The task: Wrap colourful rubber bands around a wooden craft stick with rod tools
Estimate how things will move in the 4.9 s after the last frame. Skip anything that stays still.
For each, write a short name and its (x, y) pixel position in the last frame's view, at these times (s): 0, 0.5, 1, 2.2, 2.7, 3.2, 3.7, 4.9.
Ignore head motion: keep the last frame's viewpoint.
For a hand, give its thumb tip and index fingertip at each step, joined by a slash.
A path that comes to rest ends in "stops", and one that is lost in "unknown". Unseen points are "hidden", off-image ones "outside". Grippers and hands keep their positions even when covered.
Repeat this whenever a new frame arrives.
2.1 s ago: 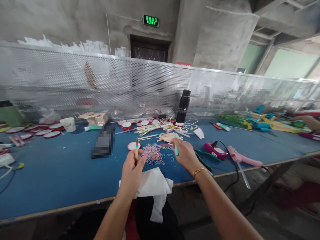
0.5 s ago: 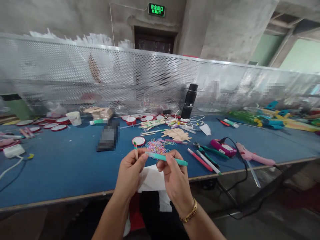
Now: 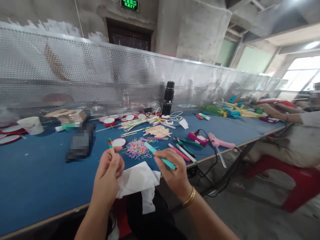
wooden craft stick with coloured stripes: (111, 148) (118, 147) (117, 149) (108, 158) (111, 159) (112, 160) (109, 158) (115, 150)
teal marker pen: (161, 156) (175, 153) hidden (178, 158) stops
purple marker pen: (161, 139) (161, 139) (155, 139) (140, 149) (145, 153) (134, 160) (127, 150) (143, 160)
clear cap of teal marker: (148, 146) (170, 148) hidden (167, 150) stops
clear cap of purple marker: hidden hidden hidden (130, 151) (129, 159) (129, 159) (130, 150) (115, 153)
left hand: (121, 151)/(122, 150) (124, 152)/(126, 157) (123, 152)/(126, 159) (124, 157)/(123, 155) (115, 156)/(120, 161) (120, 157)/(120, 170) (112, 159)/(119, 162) (122, 154)/(127, 163)
right hand: (157, 158)/(153, 156) (176, 156)/(172, 155) (161, 137)/(159, 139) (136, 147)/(139, 150) (152, 145)/(149, 154) (129, 163)/(125, 157) (127, 150)/(126, 147) (148, 154)/(141, 149)

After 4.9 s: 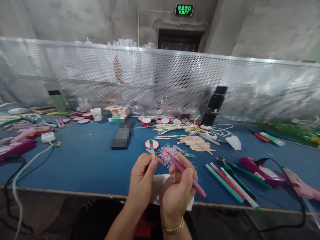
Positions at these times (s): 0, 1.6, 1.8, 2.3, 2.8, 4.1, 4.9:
purple marker pen: (187, 175) (184, 170) (181, 171) (174, 176) (172, 177) (172, 174) (173, 174)
left hand: (159, 157)/(161, 166) (160, 160)/(162, 172) (159, 159)/(162, 167) (160, 161)/(162, 172) stops
right hand: (188, 166)/(179, 157) (180, 163)/(180, 150) (178, 164)/(176, 154) (165, 165)/(166, 166) (167, 166)/(166, 170) (166, 166)/(166, 168) (167, 166)/(167, 168)

